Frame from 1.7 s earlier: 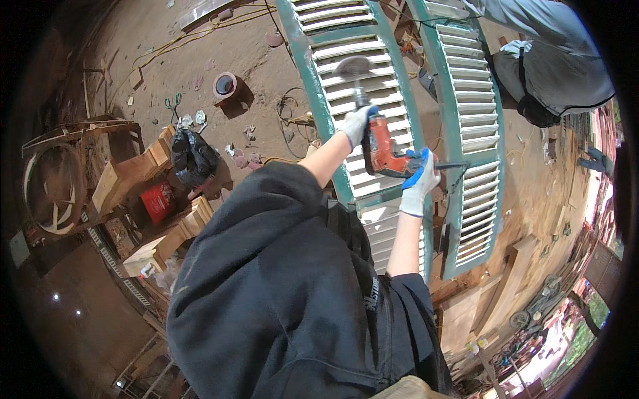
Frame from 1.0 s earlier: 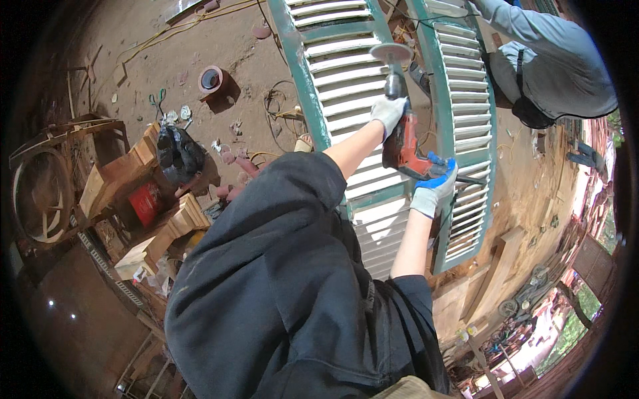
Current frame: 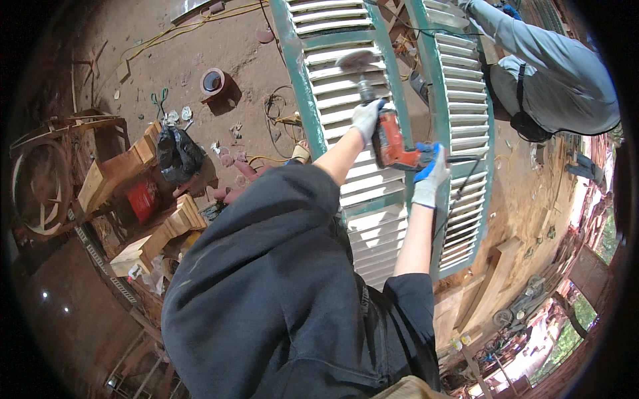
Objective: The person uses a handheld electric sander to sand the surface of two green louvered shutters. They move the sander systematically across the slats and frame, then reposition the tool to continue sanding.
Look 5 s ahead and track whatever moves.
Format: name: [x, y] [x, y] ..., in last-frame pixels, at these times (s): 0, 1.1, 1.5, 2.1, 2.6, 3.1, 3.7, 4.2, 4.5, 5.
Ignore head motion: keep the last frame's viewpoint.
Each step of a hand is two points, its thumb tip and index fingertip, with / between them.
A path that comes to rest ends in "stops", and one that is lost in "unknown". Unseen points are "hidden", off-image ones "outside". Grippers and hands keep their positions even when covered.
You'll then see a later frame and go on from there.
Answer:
red electric drill with sanding disc: [386, 133] [396, 111] [358, 133] [354, 214] [316, 332] [317, 336] [360, 354] [370, 347] [393, 340] [450, 304]
left hand: [381, 101]/[380, 108] [390, 79]/[390, 87] [354, 97]/[351, 102] [366, 171]/[376, 189] [328, 306]/[336, 302] [334, 330]/[339, 327] [374, 348]/[378, 345] [381, 342]/[386, 334] [401, 329]/[405, 325] [452, 283]/[454, 284]
right hand: [439, 143]/[434, 145] [442, 127]/[437, 129] [411, 147]/[409, 148] [369, 270]/[372, 268] [325, 368]/[337, 355] [353, 358]/[358, 355] [361, 358]/[365, 356] [394, 356]/[394, 352] [412, 346]/[409, 345] [468, 315]/[466, 316]

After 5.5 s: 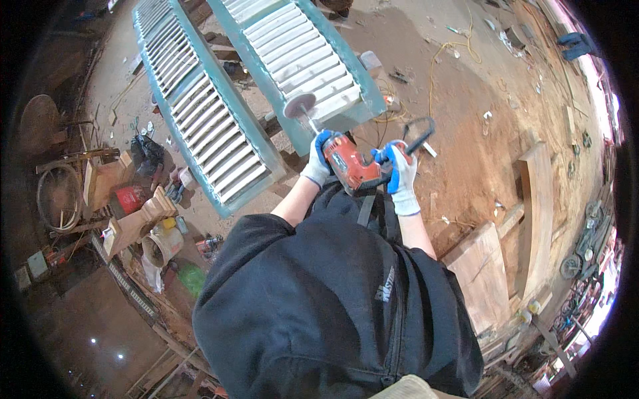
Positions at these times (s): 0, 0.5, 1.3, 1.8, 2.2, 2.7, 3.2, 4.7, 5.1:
red electric drill with sanding disc: [345, 160] [366, 160] [308, 192] [307, 186] [337, 178] [367, 165] [355, 163] [399, 151] [429, 96]
left hand: [328, 129]/[338, 131] [351, 126]/[355, 132] [283, 175]/[291, 174] [283, 172]/[289, 170] [311, 156]/[313, 155] [350, 133]/[356, 138] [344, 131]/[344, 136] [366, 118]/[374, 119] [401, 78]/[406, 78]
right hand: [393, 145]/[391, 147] [417, 152]/[413, 157] [343, 160]/[344, 163] [339, 157]/[338, 159] [384, 175]/[373, 179] [420, 165]/[410, 165] [397, 157]/[393, 159] [436, 200]/[438, 191] [471, 120]/[470, 114]

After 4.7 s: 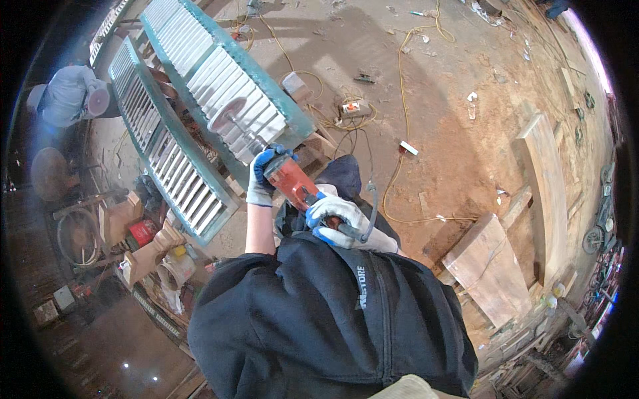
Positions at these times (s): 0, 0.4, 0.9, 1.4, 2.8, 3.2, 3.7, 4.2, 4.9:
red electric drill with sanding disc: [291, 182] [327, 111] [305, 27] [365, 21] outside outside outside outside outside
green and brown louvered shutter: [185, 42] [185, 42] [185, 42] [185, 42] [185, 42] [189, 38] [196, 40] [170, 54] [171, 71]
left hand: [269, 152]/[281, 149] [309, 97]/[317, 94] [282, 30]/[291, 27] [335, 27]/[330, 25] [258, 3]/[252, 9] outside outside outside outside
right hand: [323, 228]/[317, 220] [369, 126]/[364, 120] [358, 8]/[348, 11] outside outside [207, 13]/[196, 22] [210, 13]/[201, 24] [165, 6]/[157, 26] [148, 28]/[140, 50]

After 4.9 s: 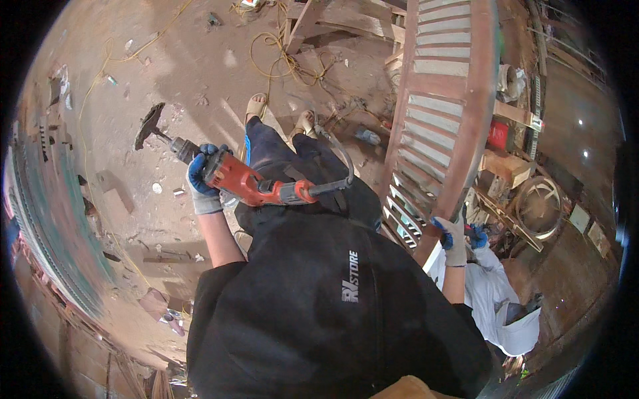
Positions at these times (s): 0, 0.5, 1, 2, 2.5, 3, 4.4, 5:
red electric drill with sanding disc: [235, 177] [234, 175] [233, 171] [230, 174] [222, 204] [220, 217] [192, 167] [151, 107]
green and brown louvered shutter: [431, 140] [422, 116] [426, 128] [384, 169] [390, 176] [373, 162] [396, 213] [396, 213]
left hand: [198, 159]/[205, 149] [200, 154]/[207, 144] [198, 149]/[205, 139] [195, 147]/[206, 138] [196, 175]/[199, 171] [194, 191]/[195, 186] [211, 128]/[214, 125] [172, 48]/[171, 59]
right hand: [437, 221]/[456, 199] [389, 223]/[412, 197] [387, 245]/[408, 219] [370, 275]/[388, 249] [430, 196]/[429, 195] [410, 175]/[407, 174] [255, 256]/[259, 244] [196, 170]/[203, 161]

